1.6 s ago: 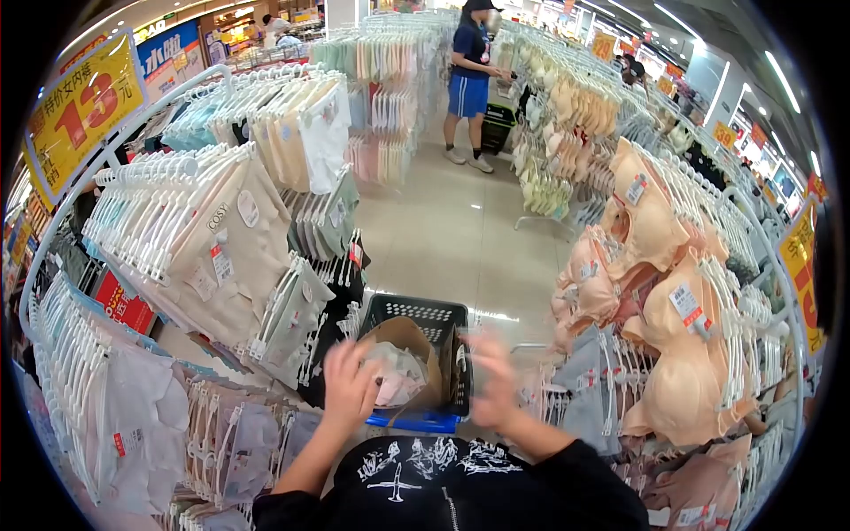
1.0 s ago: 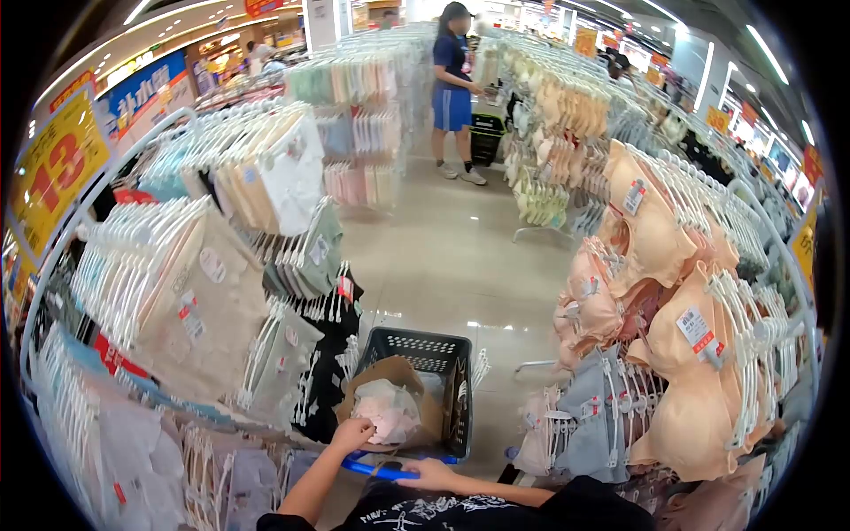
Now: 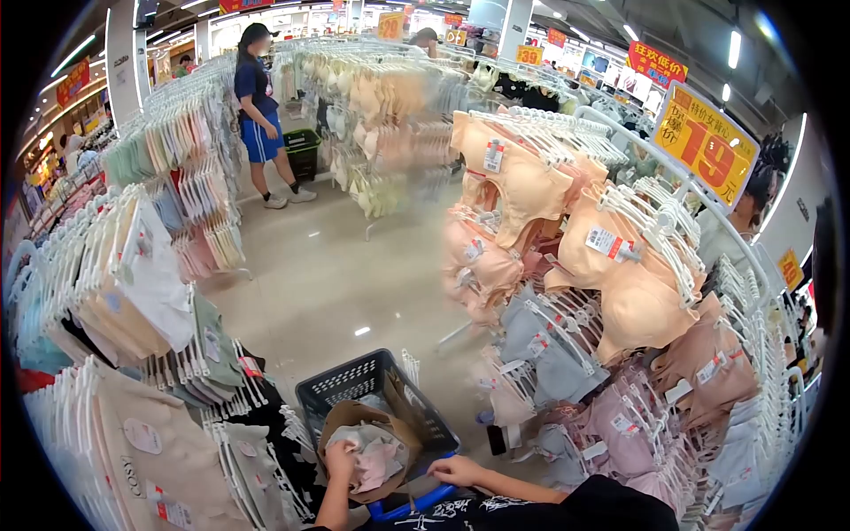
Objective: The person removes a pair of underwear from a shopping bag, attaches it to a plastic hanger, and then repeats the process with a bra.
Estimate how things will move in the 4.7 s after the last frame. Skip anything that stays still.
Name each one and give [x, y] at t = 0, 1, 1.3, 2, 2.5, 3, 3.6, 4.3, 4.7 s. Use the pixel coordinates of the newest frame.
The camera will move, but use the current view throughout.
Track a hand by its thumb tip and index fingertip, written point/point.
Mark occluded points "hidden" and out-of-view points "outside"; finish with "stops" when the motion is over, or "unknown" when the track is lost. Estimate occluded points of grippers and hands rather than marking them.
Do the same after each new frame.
pale pink underwear with tags: [371, 459] [348, 480] [375, 470] [380, 469] [376, 474] [402, 451] [346, 493] [343, 500] [355, 496]
left hand: [349, 453]/[352, 445] [297, 469]/[289, 459] [348, 463]/[337, 442] [374, 465]/[364, 446] [370, 466]/[364, 455] [375, 472]/[359, 446] [302, 472]/[297, 447] [283, 495]/[284, 485] [297, 491]/[301, 490]
right hand: [435, 474]/[431, 473] [393, 471]/[389, 463] [410, 442]/[398, 437] [405, 453]/[389, 445] [383, 475]/[368, 444] [415, 405]/[409, 401] [401, 495]/[395, 503] [395, 485]/[393, 479] [400, 474]/[397, 470]

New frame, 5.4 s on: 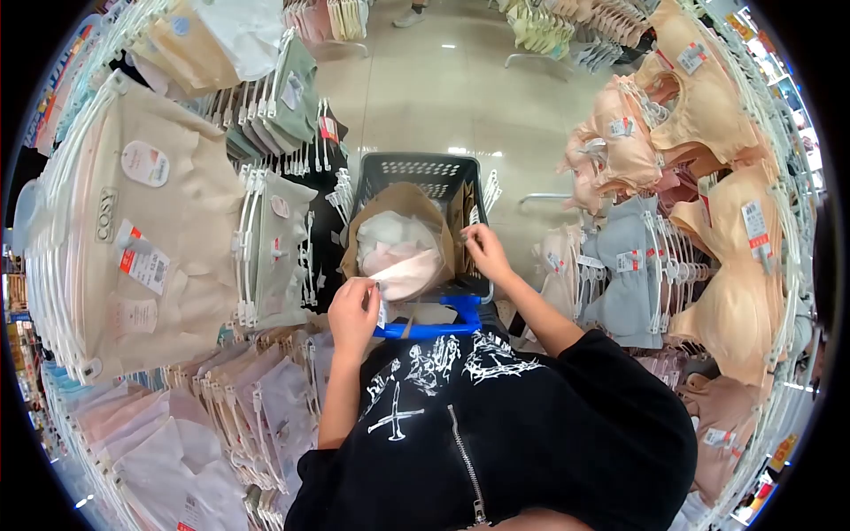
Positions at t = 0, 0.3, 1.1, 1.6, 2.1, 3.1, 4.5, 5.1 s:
pale pink underwear with tags: [402, 276] [415, 249] [431, 257] [431, 261] [434, 412] outside outside outside
white plastic clip hanger: hidden hidden [482, 199] [522, 206] [602, 323] outside outside outside
left hand: [373, 289]/[371, 287] [398, 276]/[398, 271] [432, 290]/[432, 290] [441, 291]/[438, 292] [530, 328]/[537, 305] outside outside outside
right hand: [470, 238]/[471, 237] [504, 225]/[503, 224] [477, 215]/[482, 215] [526, 201]/[529, 203] [623, 336]/[625, 330] outside outside outside

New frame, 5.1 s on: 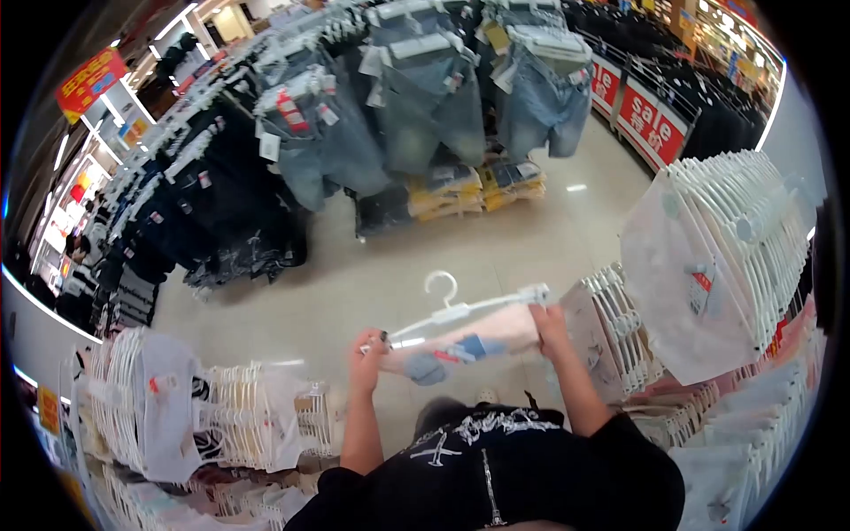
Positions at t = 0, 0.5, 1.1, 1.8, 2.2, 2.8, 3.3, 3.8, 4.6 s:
pale pink underwear with tags: [462, 342] [452, 227] [462, 142] [579, 123] [616, 134] [652, 131] [663, 125] [694, 159] [748, 197]
white plastic clip hanger: [452, 313] [425, 199] [457, 130] [586, 113] [631, 139] [662, 130] [672, 126] [704, 163] [754, 202]
left hand: [378, 337]/[382, 339] [374, 221]/[378, 222] [409, 141]/[412, 143] [542, 112]/[538, 110] [590, 108]/[590, 105] [631, 108]/[634, 106] [648, 103]/[648, 102] [696, 127]/[695, 125] [754, 198]/[754, 199]
right hand: [531, 303]/[526, 309] [509, 189]/[503, 196] [510, 125]/[504, 129] [624, 130]/[619, 130] [660, 160]/[657, 159] [686, 156]/[683, 156] [692, 153]/[690, 155] [701, 199]/[700, 201] [755, 204]/[754, 206]

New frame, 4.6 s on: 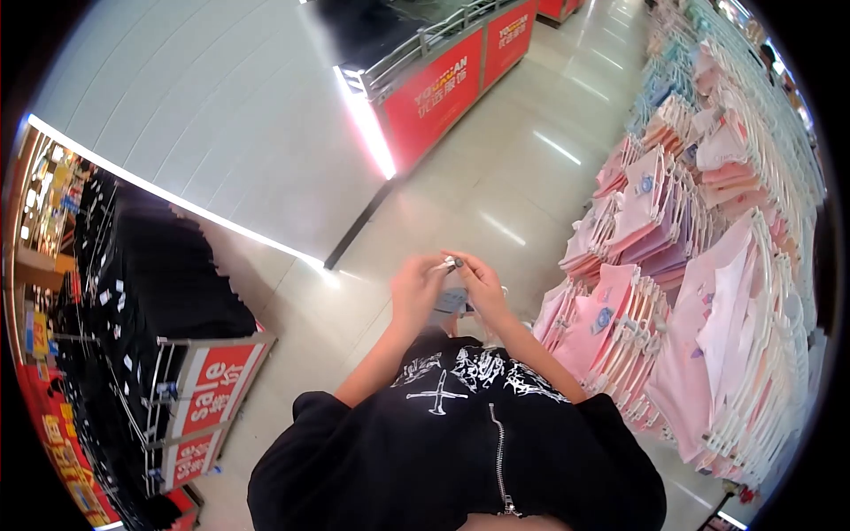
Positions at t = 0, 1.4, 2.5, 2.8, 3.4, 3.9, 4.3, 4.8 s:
pale pink underwear with tags: [452, 295] [401, 99] [508, 23] [520, 5] outside outside outside outside
white plastic clip hanger: [450, 268] [407, 85] [520, 25] [531, 7] outside outside outside outside
left hand: [442, 269]/[437, 264] [391, 85]/[390, 84] [508, 15]/[510, 13] outside outside outside outside outside
right hand: [459, 263]/[445, 258] [409, 75]/[405, 77] [520, 20]/[520, 24] [531, 4]/[530, 8] outside outside outside/[550, 1] [583, 8]/[582, 10]

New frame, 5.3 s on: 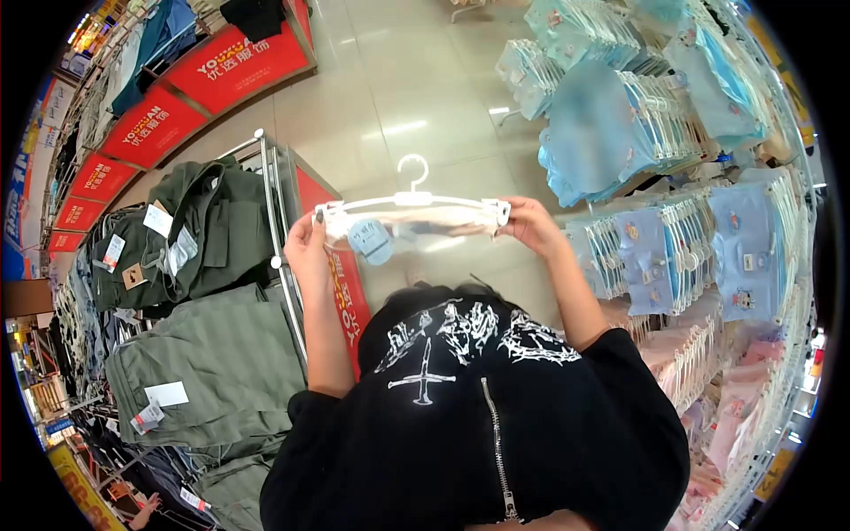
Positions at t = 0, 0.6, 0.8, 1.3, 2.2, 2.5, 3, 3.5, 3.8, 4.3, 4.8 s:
pale pink underwear with tags: [412, 230] [402, 149] [400, 95] [438, 26] outside outside outside outside outside outside outside
white plastic clip hanger: [412, 199] [349, 153] [344, 111] [382, 37] outside outside outside outside outside outside outside
left hand: [318, 219]/[319, 211] [398, 130]/[393, 115] [399, 83]/[396, 77] [428, 16]/[426, 14] outside outside outside outside outside outside outside
right hand: [510, 207]/[494, 201] [411, 136]/[407, 128] [405, 90]/[399, 86] [449, 23]/[449, 26] outside outside outside outside outside outside outside

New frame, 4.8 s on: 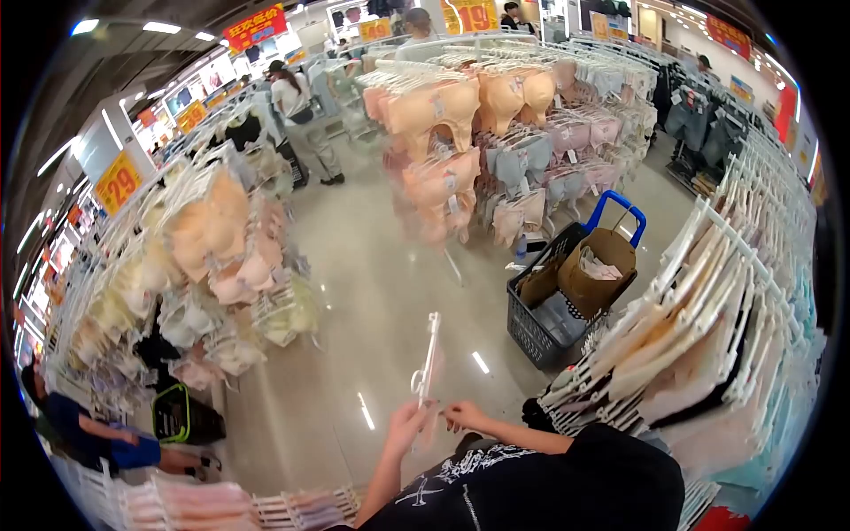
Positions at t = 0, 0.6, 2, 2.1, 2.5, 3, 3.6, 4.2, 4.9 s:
pale pink underwear with tags: [430, 378] [476, 303] [494, 186] [510, 181] [570, 182] [605, 195] [619, 184] [619, 167] [655, 166]
white plastic clip hanger: [426, 374] [493, 316] [495, 186] [509, 181] [565, 181] [602, 196] [617, 184] [616, 168] [644, 164]
left hand: [426, 407]/[435, 403] [453, 326]/[458, 325] [479, 183]/[479, 187] [496, 177]/[495, 181] [549, 173]/[550, 176] [590, 178]/[591, 182] [606, 168]/[606, 172] [604, 157]/[605, 160] [641, 151]/[644, 156]
right hand: [442, 414]/[443, 419] [474, 309]/[466, 303] [483, 195]/[475, 195] [499, 191]/[492, 191] [555, 190]/[553, 191] [600, 207]/[603, 210] [611, 196]/[611, 194] [615, 177]/[616, 177] [640, 169]/[644, 177]

